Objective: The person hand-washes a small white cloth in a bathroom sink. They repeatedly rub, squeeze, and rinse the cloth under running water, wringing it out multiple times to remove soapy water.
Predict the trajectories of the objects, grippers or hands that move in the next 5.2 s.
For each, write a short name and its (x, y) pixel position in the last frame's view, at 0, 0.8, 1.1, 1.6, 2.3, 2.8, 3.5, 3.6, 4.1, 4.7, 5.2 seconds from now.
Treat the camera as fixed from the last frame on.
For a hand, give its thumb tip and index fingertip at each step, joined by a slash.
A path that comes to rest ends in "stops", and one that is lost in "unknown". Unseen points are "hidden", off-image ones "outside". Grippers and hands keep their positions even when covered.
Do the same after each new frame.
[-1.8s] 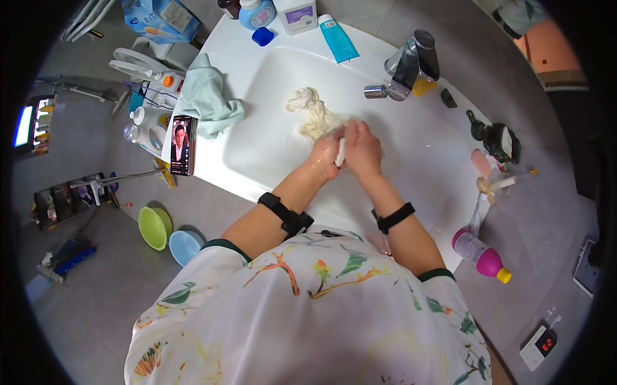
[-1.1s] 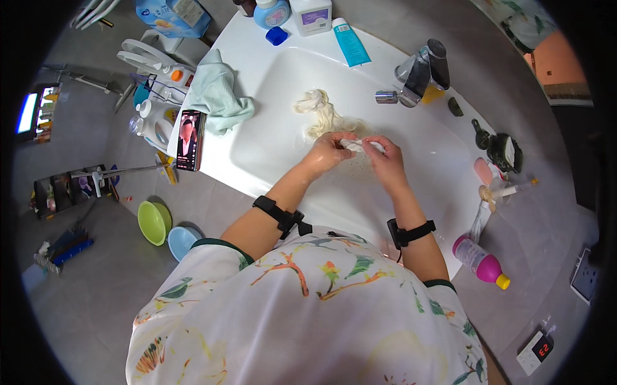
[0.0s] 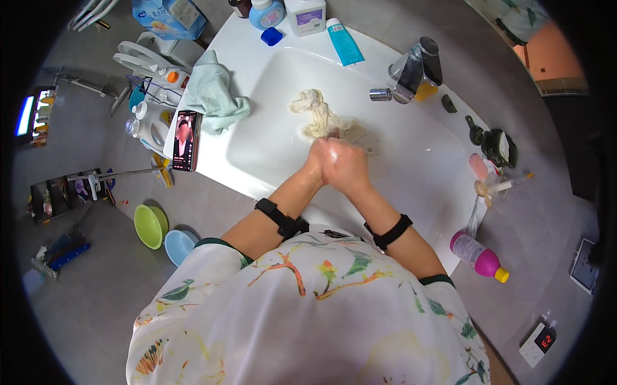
white sock with dark logo: (346, 149) (340, 163) (334, 170) (345, 148) (339, 159) (330, 174) (339, 158) (338, 157) (329, 149) (330, 161) (330, 171)
left hand: (330, 133)/(345, 132) (337, 130)/(347, 136) (332, 129)/(342, 132) (335, 118)/(345, 130) (334, 123)/(347, 132) (330, 127)/(344, 130) (337, 130)/(346, 133) (335, 128)/(342, 133) (318, 118)/(332, 124) (336, 132)/(342, 134) (335, 129)/(346, 134)
right hand: (318, 145)/(323, 147) (338, 126)/(339, 136) (336, 130)/(335, 135) (359, 122)/(357, 132) (338, 129)/(343, 136) (325, 134)/(329, 141) (338, 127)/(343, 134) (322, 134)/(329, 139) (321, 138)/(331, 143) (316, 141)/(319, 144) (327, 137)/(328, 139)

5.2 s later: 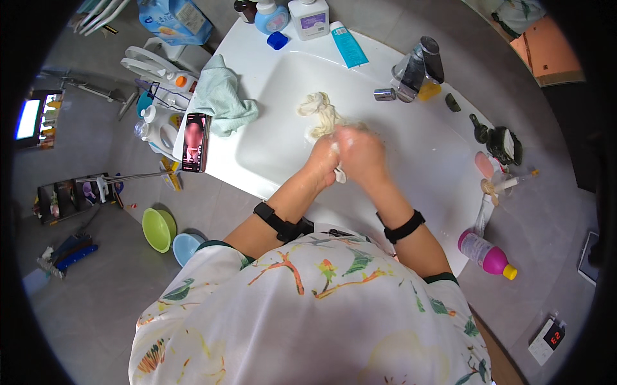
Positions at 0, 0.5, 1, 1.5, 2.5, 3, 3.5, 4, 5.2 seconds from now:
white sock with dark logo: (339, 170) (354, 141) (345, 128) (335, 137) (342, 150) (346, 156) (350, 152) (355, 147) (352, 152)
left hand: (343, 129)/(354, 134) (334, 108)/(350, 122) (321, 105)/(329, 104) (319, 108)/(336, 110) (338, 123)/(350, 128) (351, 130)/(359, 134) (344, 126)/(354, 131) stops
right hand: (336, 138)/(337, 139) (380, 115)/(372, 128) (377, 147)/(377, 141) (346, 140)/(351, 130) (329, 137)/(333, 143) (352, 123)/(356, 132) (331, 140)/(337, 140) (377, 129)/(373, 137) (344, 131)/(349, 134)

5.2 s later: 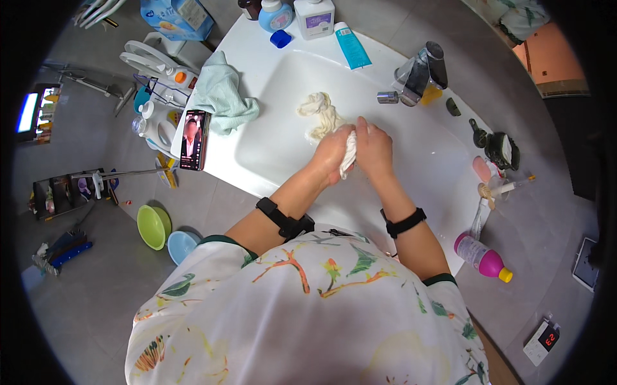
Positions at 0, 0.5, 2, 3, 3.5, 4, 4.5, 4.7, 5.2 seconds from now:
white sock with dark logo: (349, 153) (347, 135) (357, 144) (369, 141) (359, 157) (349, 171) (354, 162) (346, 170) (349, 173)
left hand: (345, 126)/(354, 132) (319, 106)/(333, 114) (342, 118)/(351, 118) (359, 122)/(359, 125) (351, 124)/(361, 130) (351, 128)/(363, 131) (351, 130)/(362, 137) (348, 132)/(358, 140) (354, 125)/(363, 134)
right hand: (342, 132)/(346, 135) (383, 125)/(374, 131) (377, 124)/(370, 120) (395, 119)/(389, 119) (342, 138)/(343, 136) (349, 122)/(352, 128) (353, 121)/(358, 129) (341, 126)/(351, 130) (344, 144)/(347, 143)

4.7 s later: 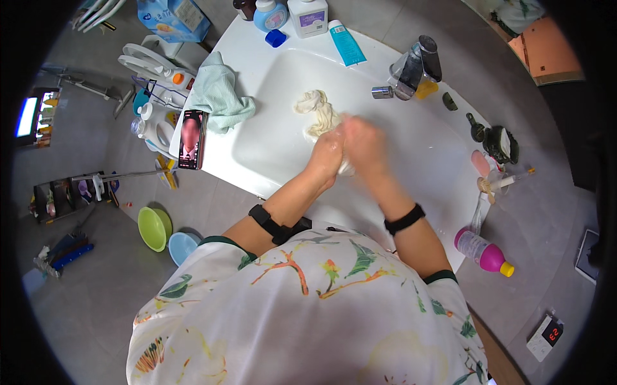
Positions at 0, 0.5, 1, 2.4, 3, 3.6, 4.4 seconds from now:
white sock with dark logo: (345, 166) (348, 169) (344, 170) (348, 144) (348, 148) (348, 151) (353, 143)
left hand: (347, 128)/(357, 135) (353, 120)/(362, 130) (347, 120)/(357, 127) (339, 113)/(349, 120) (340, 120)/(353, 128) (346, 117)/(358, 126) (336, 109)/(344, 119)
right hand: (340, 122)/(350, 125) (343, 139)/(346, 138) (338, 128)/(340, 134) (352, 113)/(358, 136) (329, 120)/(343, 133) (349, 119)/(352, 131) (374, 108)/(366, 127)

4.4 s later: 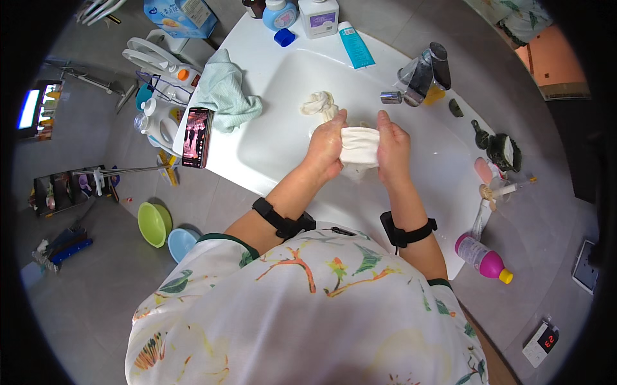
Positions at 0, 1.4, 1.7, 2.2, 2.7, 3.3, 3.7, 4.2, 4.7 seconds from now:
white sock with dark logo: (360, 147) (358, 151) (350, 148) (364, 150) (348, 128) (351, 150) (343, 151) (350, 145) (344, 131)
left hand: (343, 112)/(351, 122) (350, 117)/(360, 125) (344, 116)/(352, 126) (372, 127)/(377, 133) (314, 104)/(324, 102) (350, 122)/(364, 127) (346, 125)/(357, 128) (349, 128)/(359, 135) (318, 105)/(329, 114)
right hand: (382, 113)/(372, 131) (366, 113)/(367, 128) (352, 126)/(352, 140) (375, 104)/(365, 118) (368, 143)/(368, 123) (354, 118)/(356, 130) (345, 128)/(346, 132) (351, 118)/(357, 134) (371, 120)/(371, 125)

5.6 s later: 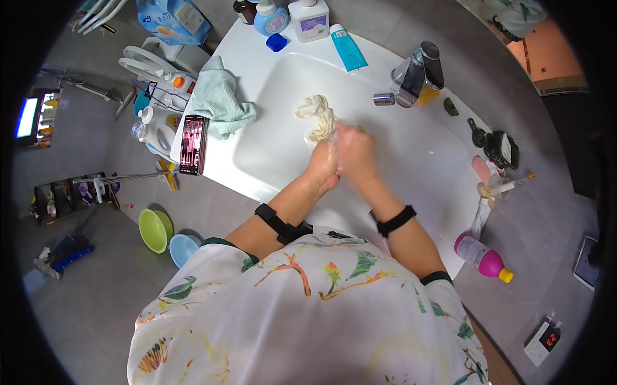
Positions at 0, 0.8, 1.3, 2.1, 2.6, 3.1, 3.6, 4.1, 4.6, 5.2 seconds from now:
white sock with dark logo: (335, 149) (352, 143) (348, 166) (347, 149) (343, 144) (319, 157) (332, 155) (351, 151) (351, 137) (339, 129)
cream wet sock: (325, 121) (325, 121) (325, 121) (325, 121) (325, 121) (327, 130) (344, 126) (354, 156) (355, 129) (343, 126)
left hand: (336, 127)/(349, 132) (328, 123)/(339, 132) (338, 146)/(333, 143) (345, 133)/(352, 139) (322, 133)/(327, 135) (321, 119)/(331, 124) (333, 128)/(351, 130) (348, 130)/(360, 134) (350, 121)/(361, 129) (326, 104)/(330, 113)
right hand: (335, 124)/(336, 134) (377, 122)/(373, 137) (358, 159)/(367, 155) (348, 120)/(352, 133) (361, 121)/(370, 122) (314, 163)/(312, 149) (345, 133)/(352, 130) (350, 122)/(353, 124) (344, 138)/(349, 132) (349, 111)/(348, 116)

